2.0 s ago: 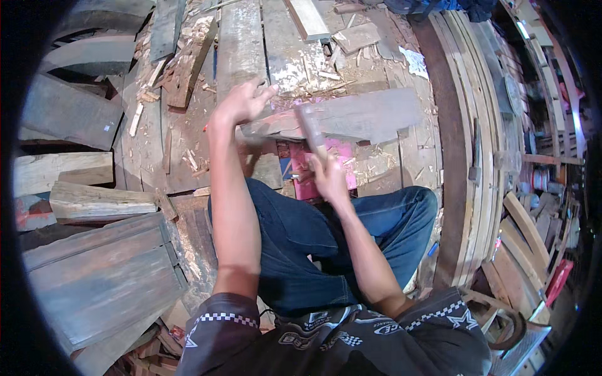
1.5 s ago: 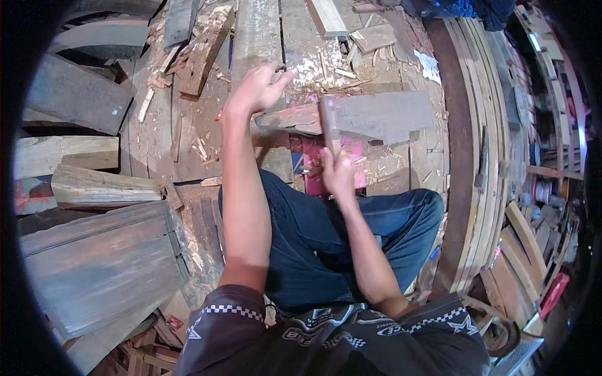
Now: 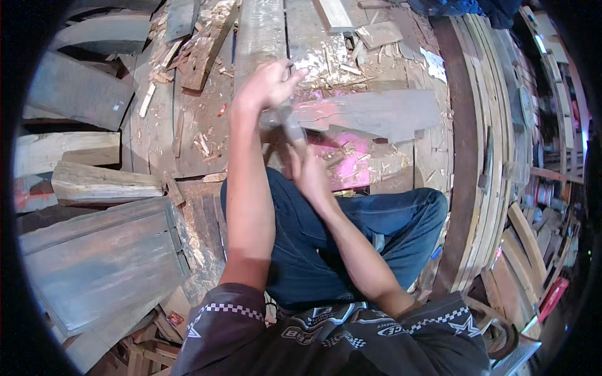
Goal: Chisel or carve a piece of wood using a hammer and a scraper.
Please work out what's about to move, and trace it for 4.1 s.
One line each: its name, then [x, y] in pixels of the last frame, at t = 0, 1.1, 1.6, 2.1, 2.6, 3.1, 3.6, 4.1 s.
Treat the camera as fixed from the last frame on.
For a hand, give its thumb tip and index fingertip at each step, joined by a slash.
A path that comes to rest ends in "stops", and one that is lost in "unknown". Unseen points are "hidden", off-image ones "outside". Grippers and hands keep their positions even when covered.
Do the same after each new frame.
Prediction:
wooden-handled scraper tool: [294, 134] [329, 134] [317, 143] [315, 139] [318, 131] [328, 114] [331, 111] [369, 123]
left hand: [309, 73]/[290, 65] [299, 76]/[281, 69] [299, 75]/[283, 67] [302, 78]/[284, 70] [299, 77]/[283, 69] [300, 76]/[288, 65] [295, 87]/[279, 79] [294, 100]/[272, 81]
right hand: [293, 152]/[305, 154] [333, 163]/[343, 161] [322, 166]/[333, 165] [319, 167]/[328, 166] [320, 154]/[329, 157] [327, 144]/[337, 145] [330, 133]/[337, 140] [369, 146]/[370, 150]

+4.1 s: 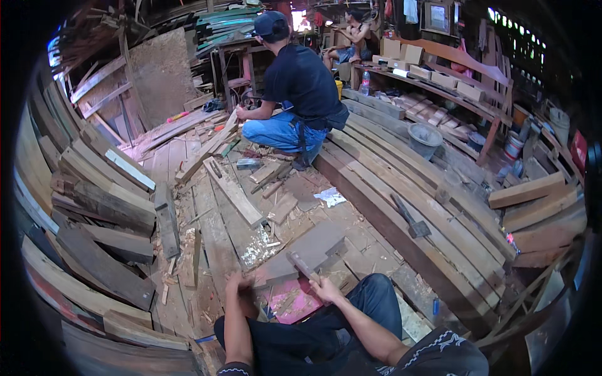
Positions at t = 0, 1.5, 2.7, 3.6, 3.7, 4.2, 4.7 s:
wooden-handled scraper tool: [303, 268] [298, 275] [309, 267] [314, 268] [331, 251] [319, 265] [331, 244]
left hand: [254, 278]/[239, 272] [241, 271]/[236, 275] stops
right hand: [310, 281]/[318, 283] [305, 286]/[314, 284] [321, 280]/[327, 277] [331, 274]/[337, 273] [337, 265]/[343, 265] [336, 271]/[339, 264] [337, 257]/[341, 255]

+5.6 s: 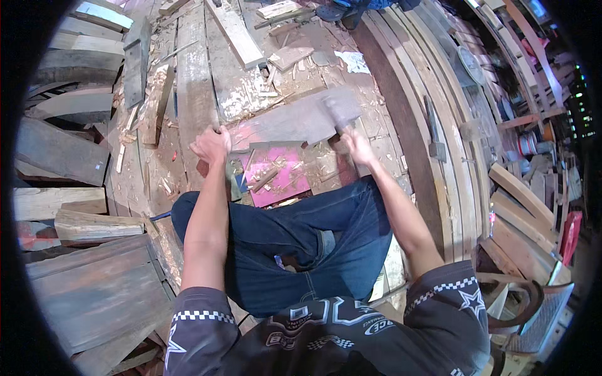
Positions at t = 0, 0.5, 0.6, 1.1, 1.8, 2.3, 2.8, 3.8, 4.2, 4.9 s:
wooden-handled scraper tool: [338, 117] [332, 117] [325, 120] [338, 109] [323, 114] [339, 106] [310, 125] [331, 113] [330, 117] [296, 133]
left hand: [221, 127]/[214, 133] [216, 130]/[210, 134] [215, 132]/[210, 136] [215, 132]/[211, 137] [215, 132]/[209, 137] [216, 132]/[210, 136] [212, 135]/[207, 138] [212, 132]/[207, 135] [216, 133]/[211, 136] [219, 128]/[214, 133]
right hand: [343, 136]/[349, 134] [338, 135]/[347, 136] [336, 139]/[344, 139] [345, 129]/[355, 131] [333, 134]/[342, 134] [344, 124]/[351, 127] [331, 139]/[338, 135] [343, 131]/[350, 132] [333, 139]/[342, 140] [311, 156]/[320, 149]

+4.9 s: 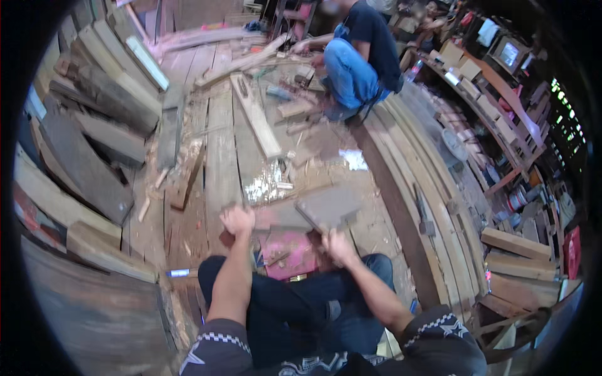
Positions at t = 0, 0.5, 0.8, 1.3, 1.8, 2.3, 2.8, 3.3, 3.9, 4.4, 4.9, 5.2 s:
wooden-handled scraper tool: [311, 219] [293, 219] [290, 223] [317, 208] [306, 213] [287, 226] [292, 227] [314, 212] [311, 214] [305, 198] [307, 202] [303, 191]
right hand: [324, 238]/[331, 233] [300, 239]/[310, 239] [298, 243]/[307, 241] [313, 226]/[320, 233] [306, 230]/[314, 231] [301, 243]/[309, 241] [299, 249]/[309, 246] [313, 234]/[322, 236] [317, 232]/[325, 234] [314, 214]/[320, 215] [318, 216]/[322, 216] [312, 207]/[319, 208]

